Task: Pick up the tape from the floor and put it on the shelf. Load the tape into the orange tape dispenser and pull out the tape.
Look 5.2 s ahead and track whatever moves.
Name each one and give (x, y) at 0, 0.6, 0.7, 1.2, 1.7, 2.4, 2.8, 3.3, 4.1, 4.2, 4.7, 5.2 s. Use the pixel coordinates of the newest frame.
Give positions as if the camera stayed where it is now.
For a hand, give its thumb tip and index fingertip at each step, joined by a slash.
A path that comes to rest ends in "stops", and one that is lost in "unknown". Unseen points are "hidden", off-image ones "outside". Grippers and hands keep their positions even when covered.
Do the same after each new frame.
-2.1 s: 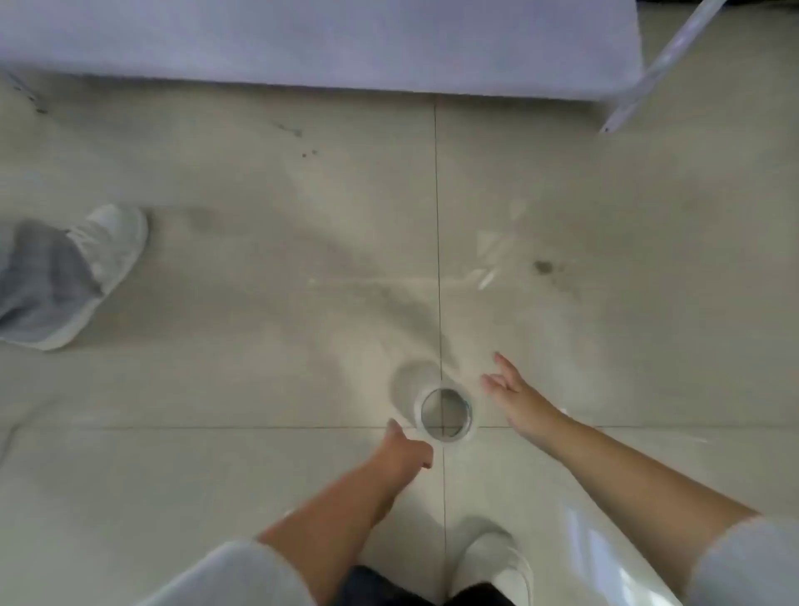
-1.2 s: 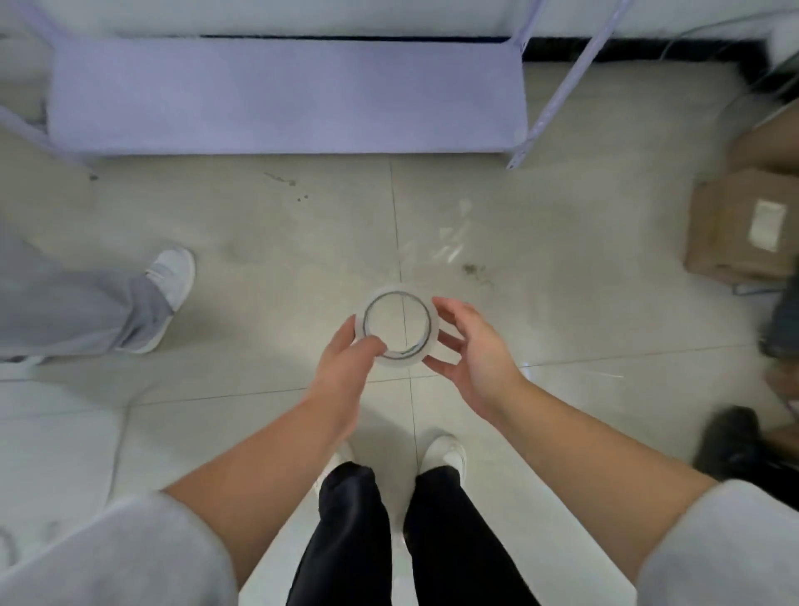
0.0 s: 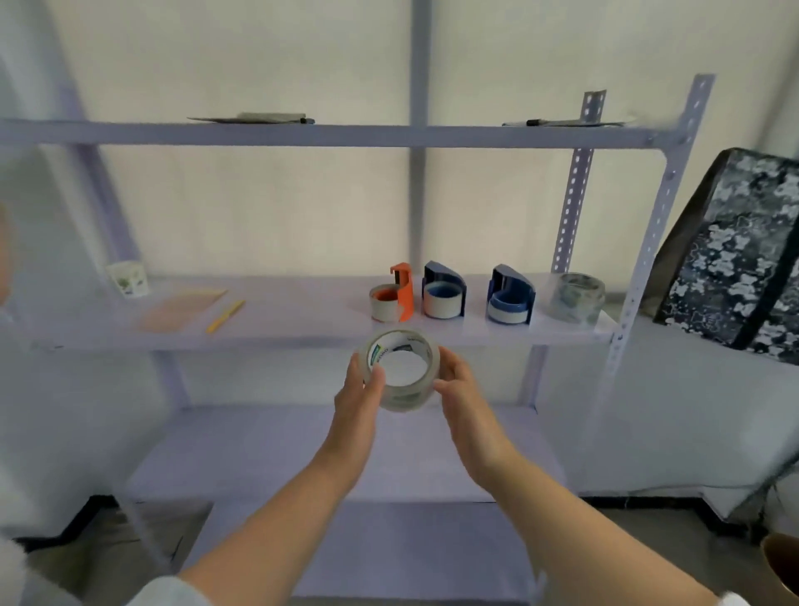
wide clear tape roll: (401, 369) (322, 290) (325, 291) (328, 282) (328, 282) (328, 282) (328, 282) (328, 282) (328, 282) (328, 282) (350, 253) (394, 279)
empty cardboard tape core: (386, 304) (386, 304) (386, 304) (386, 304) (400, 294) (397, 276) (390, 264) (361, 263) (331, 256) stops
left hand: (389, 364)/(396, 347) (313, 289)/(320, 288) (317, 288)/(318, 295) (311, 283)/(289, 282) (402, 301)/(398, 279) (408, 293)/(395, 279) (389, 281)/(386, 273) (362, 288)/(367, 276) (291, 277)/(288, 287) (299, 277)/(307, 288) (341, 257)/(346, 250) (390, 273)/(390, 284)
right hand: (429, 387)/(426, 348) (338, 303)/(334, 284) (339, 306)/(333, 288) (353, 316)/(357, 295) (390, 324)/(404, 294) (398, 312)/(407, 283) (394, 304)/(404, 276) (375, 312)/(387, 281) (331, 281)/(340, 267) (325, 285)/(336, 276) (359, 269)/(366, 251) (398, 296)/(405, 280)

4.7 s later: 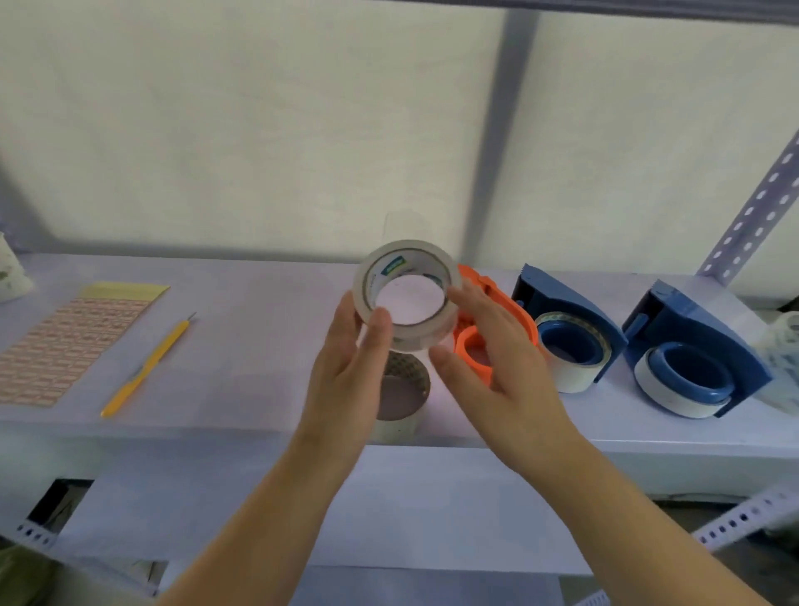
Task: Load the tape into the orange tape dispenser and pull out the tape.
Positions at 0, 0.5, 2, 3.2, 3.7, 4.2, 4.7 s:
wide clear tape roll: (407, 295) (490, 338) (458, 342) (478, 367) (495, 386) (522, 401) (517, 416)
orange tape dispenser: (491, 322) (491, 322) (491, 322) (476, 326) (491, 327) (520, 336) (527, 343)
left hand: (386, 306)/(399, 288) (500, 351)/(478, 346) (476, 373)/(447, 361) (409, 324)/(413, 297) (452, 337)/(448, 285) (508, 344)/(514, 310) (551, 349)/(516, 338)
right hand: (432, 345)/(440, 283) (504, 387)/(508, 335) (498, 374)/(507, 350) (468, 414)/(487, 391) (503, 448)/(508, 423) (521, 419)/(512, 414) (514, 451)/(506, 419)

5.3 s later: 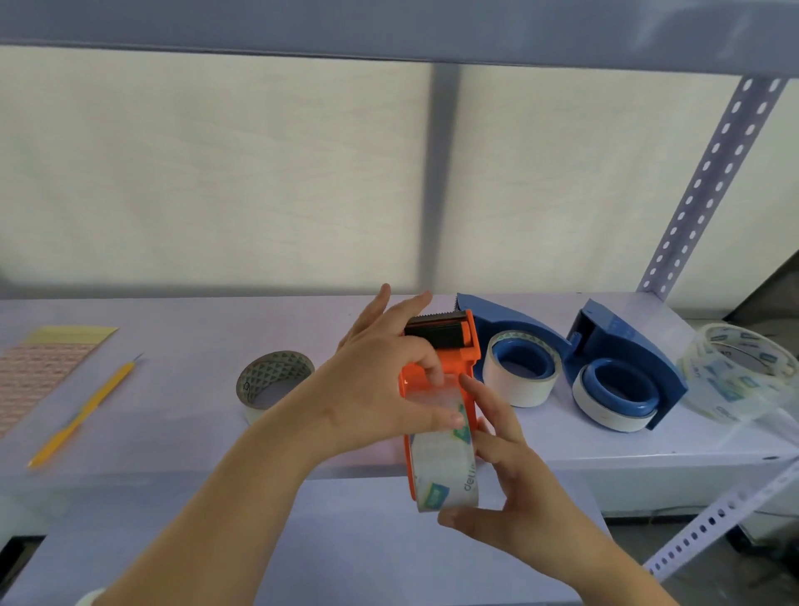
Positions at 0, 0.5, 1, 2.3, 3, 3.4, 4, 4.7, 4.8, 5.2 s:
wide clear tape roll: (442, 452) (445, 456) (442, 459) (435, 479) (442, 499) (433, 526) (441, 511) (456, 469) (460, 459) (446, 393)
orange tape dispenser: (443, 381) (441, 385) (443, 380) (413, 414) hidden hidden (396, 422) (423, 380) (430, 374) (450, 329)
left hand: (463, 425)/(446, 390) (465, 444)/(433, 409) (448, 402)/(429, 411) (386, 291)/(381, 305) (377, 277)/(392, 298) (382, 292)/(384, 315) (376, 307)/(399, 334) (391, 324)/(437, 345) (374, 323)/(435, 339) (373, 335)/(392, 339)
right hand: (432, 514)/(423, 460) (430, 521)/(416, 459) (426, 514)/(416, 459) (421, 563)/(455, 398) unknown

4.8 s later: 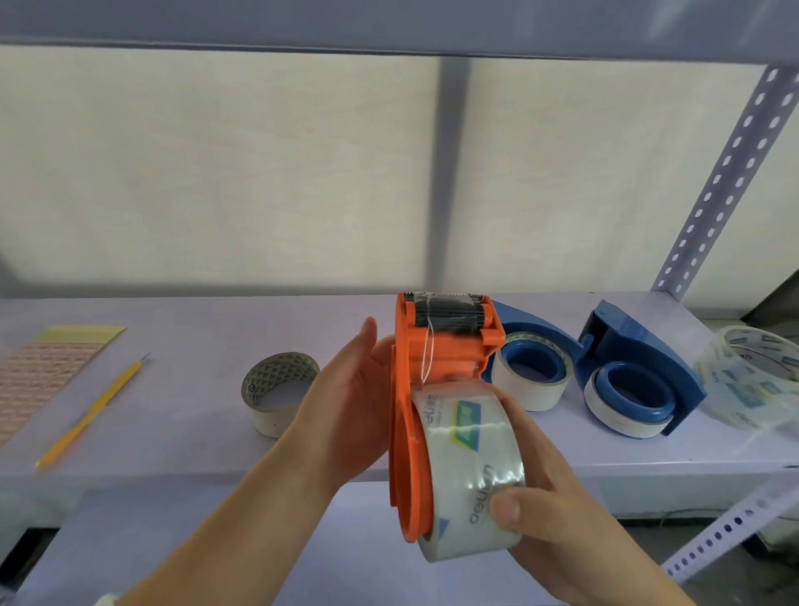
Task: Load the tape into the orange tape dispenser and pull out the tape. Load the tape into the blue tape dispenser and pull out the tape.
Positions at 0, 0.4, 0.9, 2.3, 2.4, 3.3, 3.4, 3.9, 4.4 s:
wide clear tape roll: (468, 470) (455, 400) (410, 389) (380, 374) stops
orange tape dispenser: (437, 381) (458, 334) (439, 356) (402, 350) stops
empty cardboard tape core: (532, 371) (532, 371) (532, 371) (532, 371) (510, 376) (496, 381) (497, 382) (498, 369) (494, 343)
left hand: (380, 326)/(443, 342) (379, 339)/(398, 342) (424, 422)/(392, 365) (517, 435)/(487, 364) (518, 429)/(491, 364) (493, 432)/(482, 361) (496, 435)/(482, 362) (500, 445)/(476, 337) (487, 409)/(468, 314)
right hand: (478, 521)/(438, 388) (455, 426)/(464, 345) (415, 392)/(451, 341) (512, 402)/(519, 381) (507, 412)/(511, 384) (516, 418)/(539, 365) (516, 417)/(544, 361) (508, 423)/(546, 343) (479, 416)/(533, 332)

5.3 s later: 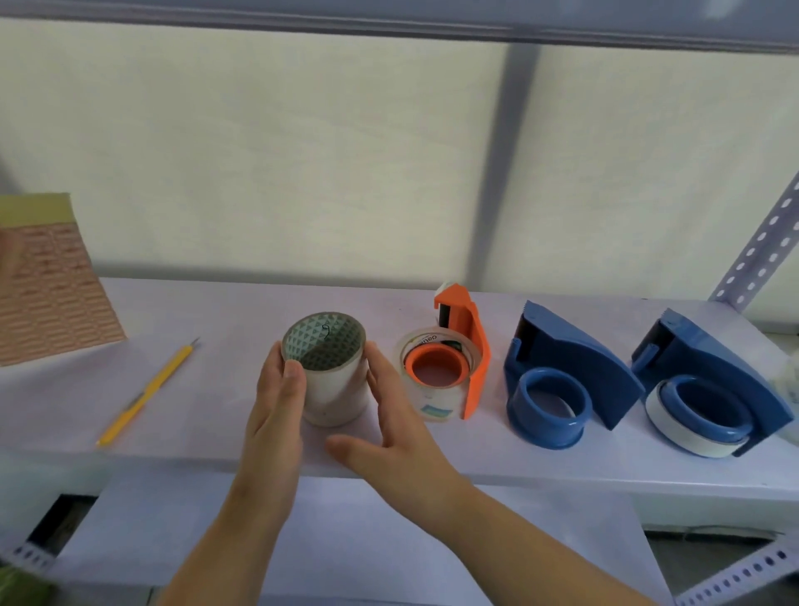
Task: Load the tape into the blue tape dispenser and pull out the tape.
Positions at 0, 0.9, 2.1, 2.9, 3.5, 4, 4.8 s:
empty cardboard tape core: (326, 356) (344, 352) stops
blue tape dispenser: (566, 376) (566, 376) (566, 376) (566, 376) (584, 368) (591, 378) (590, 382)
narrow clear tape roll: outside outside outside (551, 402) (592, 400) (610, 419) (622, 429)
left hand: (299, 361)/(311, 327) (656, 326)/(618, 285) outside (571, 429)/(515, 383) (596, 413)/(575, 387) (670, 418)/(651, 406) (669, 459)/(667, 439)
right hand: (336, 444)/(357, 344) outside outside (597, 438)/(585, 405) (593, 431)/(614, 427) (658, 483)/(617, 447) (621, 386)/(612, 376)

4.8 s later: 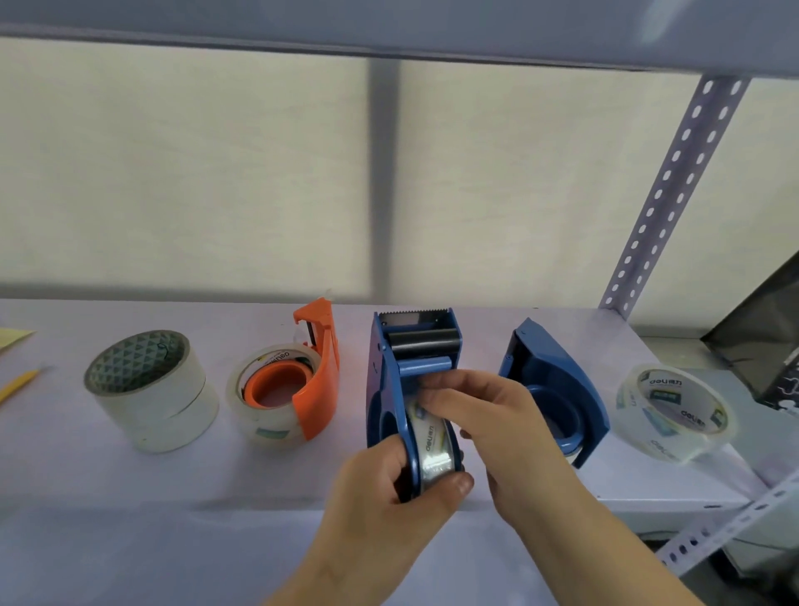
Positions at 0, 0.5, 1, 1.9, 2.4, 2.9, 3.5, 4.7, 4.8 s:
blue tape dispenser: (413, 397) (438, 398) (434, 404) (447, 437) (467, 451) (459, 455) (432, 407) (417, 366) (417, 366)
narrow clear tape roll: (432, 447) (446, 448) (445, 460) (442, 492) (459, 502) (431, 507) (406, 462) (408, 395) (407, 395)
left hand: (465, 477)/(462, 457) (484, 493)/(480, 459) (475, 505)/(486, 490) (479, 495)/(489, 495) (502, 531)/(495, 513) (470, 468)/(464, 497) (400, 456)/(417, 457) (383, 387)/(380, 363) (383, 388)/(364, 364)
right hand: (423, 402)/(412, 392) (437, 411)/(443, 373) (432, 426)/(439, 376) (439, 418)/(428, 362) (463, 332)/(464, 346) (482, 290)/(486, 300) (505, 320)/(496, 317) (433, 347)/(419, 340) (429, 338)/(423, 336)

